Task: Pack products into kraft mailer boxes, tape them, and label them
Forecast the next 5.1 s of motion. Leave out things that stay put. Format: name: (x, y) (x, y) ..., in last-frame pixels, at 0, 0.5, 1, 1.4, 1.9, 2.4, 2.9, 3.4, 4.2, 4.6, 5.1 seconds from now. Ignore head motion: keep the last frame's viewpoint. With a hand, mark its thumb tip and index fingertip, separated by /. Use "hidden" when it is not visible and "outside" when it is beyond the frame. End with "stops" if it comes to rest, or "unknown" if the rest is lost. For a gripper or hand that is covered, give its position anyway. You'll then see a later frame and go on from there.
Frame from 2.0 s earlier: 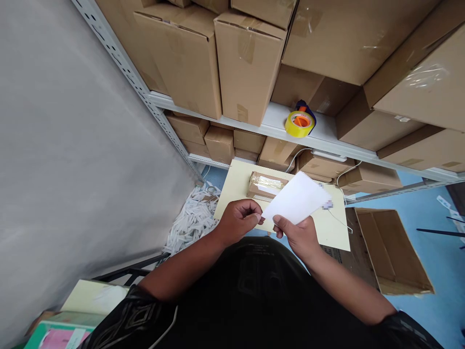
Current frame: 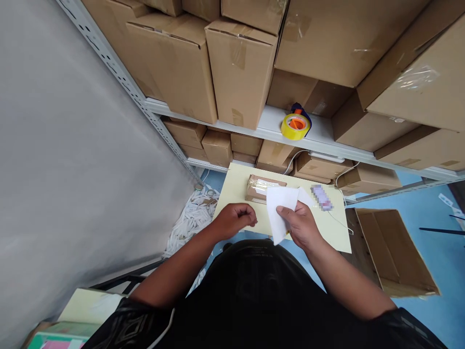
white shipping label: (280, 209) (275, 226) (275, 230) (276, 235) (275, 240) (266, 223) (262, 216) (262, 219) (264, 226) (272, 205) (276, 201)
label backing paper: hidden hidden hidden hidden hidden hidden hidden hidden (259, 229) (212, 214) hidden
left hand: (253, 220)/(256, 222) (256, 212)/(255, 214) (254, 218)/(256, 219) (253, 227)/(255, 228) (255, 236)/(255, 237) (263, 222)/(260, 227) (262, 227)/(260, 230) (262, 233)/(259, 236) (261, 233)/(255, 236) (204, 220)/(205, 223) (185, 209)/(189, 208)
right hand: (277, 207)/(275, 202) (271, 222)/(269, 222) (271, 227)/(267, 226) (271, 235)/(267, 232) (269, 239)/(263, 236) (267, 231)/(260, 220) (267, 234)/(257, 224) (268, 240)/(258, 232) (273, 220)/(268, 222) (293, 200)/(291, 204) (294, 212)/(292, 209)

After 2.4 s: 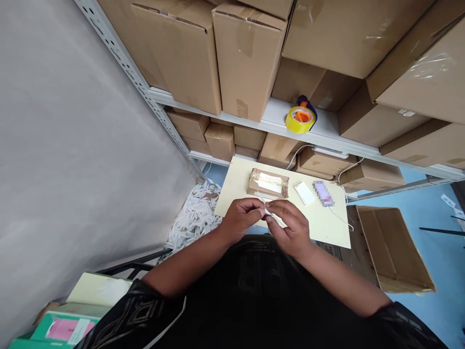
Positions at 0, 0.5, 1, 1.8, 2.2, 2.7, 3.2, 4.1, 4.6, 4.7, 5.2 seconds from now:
white shipping label: (269, 211) (265, 205) (265, 208) (266, 215) (274, 196) (279, 193) (275, 196) (269, 181) (268, 183) (268, 184) (275, 190)
label backing paper: hidden hidden hidden (261, 218) (214, 205) hidden hidden hidden hidden hidden hidden
left hand: (266, 211)/(263, 216) (264, 215)/(262, 219) (265, 222)/(261, 224) (263, 223)/(257, 225) (206, 210)/(207, 213) (187, 199)/(191, 198) (264, 190)/(262, 192) (258, 178)/(251, 174) (255, 183)/(251, 178) (254, 184)/(251, 178) (258, 187)/(254, 181)
right hand: (269, 220)/(263, 209) (269, 223)/(260, 212) (270, 228)/(260, 219) (275, 210)/(270, 211) (295, 191)/(294, 195) (296, 203)/(294, 200) (293, 198)/(290, 197) (285, 181)/(286, 180) (286, 187)/(284, 186) (287, 188)/(284, 186) (296, 200)/(293, 197)

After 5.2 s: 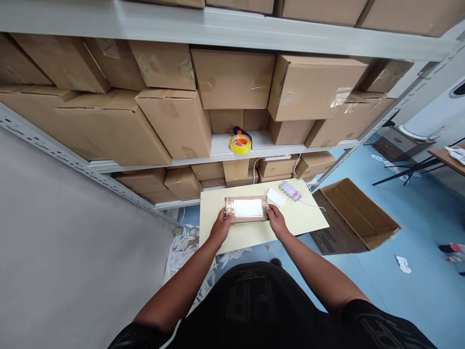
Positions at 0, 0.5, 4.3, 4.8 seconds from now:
white shipping label: (248, 207) (281, 197) hidden hidden
taped kraft mailer box: (246, 208) (276, 198) hidden hidden
left hand: (231, 212)/(227, 208) (265, 198)/(262, 195) (317, 263)/(311, 262) outside
right hand: (268, 208)/(266, 206) (302, 202)/(298, 201) (319, 238)/(318, 241) (286, 315)/(281, 310)

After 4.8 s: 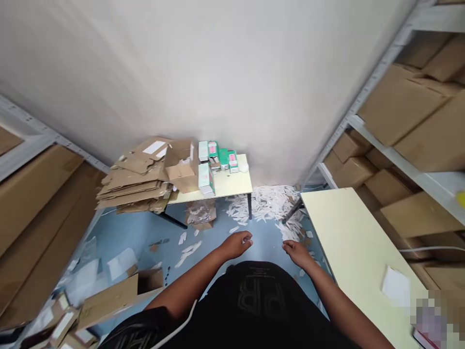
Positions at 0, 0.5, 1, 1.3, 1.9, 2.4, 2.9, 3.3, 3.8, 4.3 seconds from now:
green product box: (206, 176) (206, 176) (205, 176) (207, 174) (221, 166) (273, 176) (334, 198) (339, 204) (350, 205) (348, 203)
left hand: (252, 242)/(253, 240) (217, 203)/(215, 199) (211, 184)/(200, 181) (208, 181)/(201, 179) (214, 180)/(209, 168) (260, 187)/(271, 177) (318, 207)/(331, 188) (337, 200)/(350, 195) (349, 200)/(361, 194) (346, 196)/(358, 196)
right hand: (283, 245)/(281, 245) (250, 208)/(250, 211) (235, 185)/(236, 189) (226, 183)/(227, 187) (211, 163)/(222, 162) (271, 172)/(275, 168) (345, 195)/(335, 193) (341, 208)/(329, 205) (342, 207)/(357, 210) (341, 204)/(354, 204)

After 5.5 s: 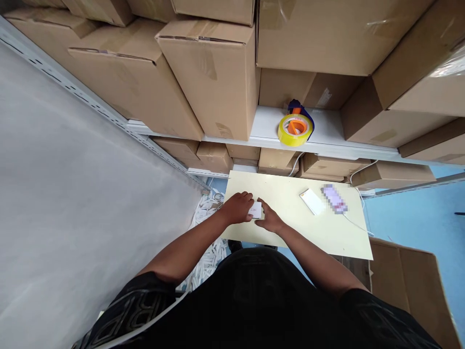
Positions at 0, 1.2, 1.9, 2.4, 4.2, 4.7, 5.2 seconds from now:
white tumbler bottle: hidden hidden hidden (257, 208) (272, 205) (264, 216) (237, 247)
left hand: (250, 217)/(254, 207) (251, 210)/(254, 198) (258, 219)/(253, 207) (255, 213)/(252, 203) (281, 208)/(255, 188) unknown
right hand: (257, 222)/(257, 200) (254, 213)/(257, 202) unknown

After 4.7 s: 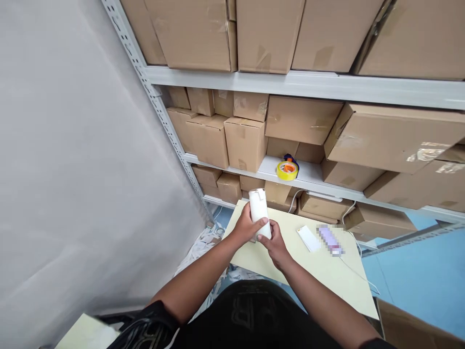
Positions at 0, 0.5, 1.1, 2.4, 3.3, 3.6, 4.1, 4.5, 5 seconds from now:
green product box: hidden hidden hidden (245, 216) (254, 229) (251, 224) (252, 220) stops
white tumbler bottle: (259, 213) (237, 231) (236, 227) (250, 234) (259, 216) (257, 220) (254, 223) hidden hidden
right hand: (259, 235)/(263, 223) (230, 249)/(236, 239) (232, 248)/(241, 239) (252, 224)/(259, 213) (256, 214)/(263, 202) (253, 224)/(258, 213) (257, 229)/(266, 221) (253, 234)/(256, 226) (256, 230)/(260, 220)

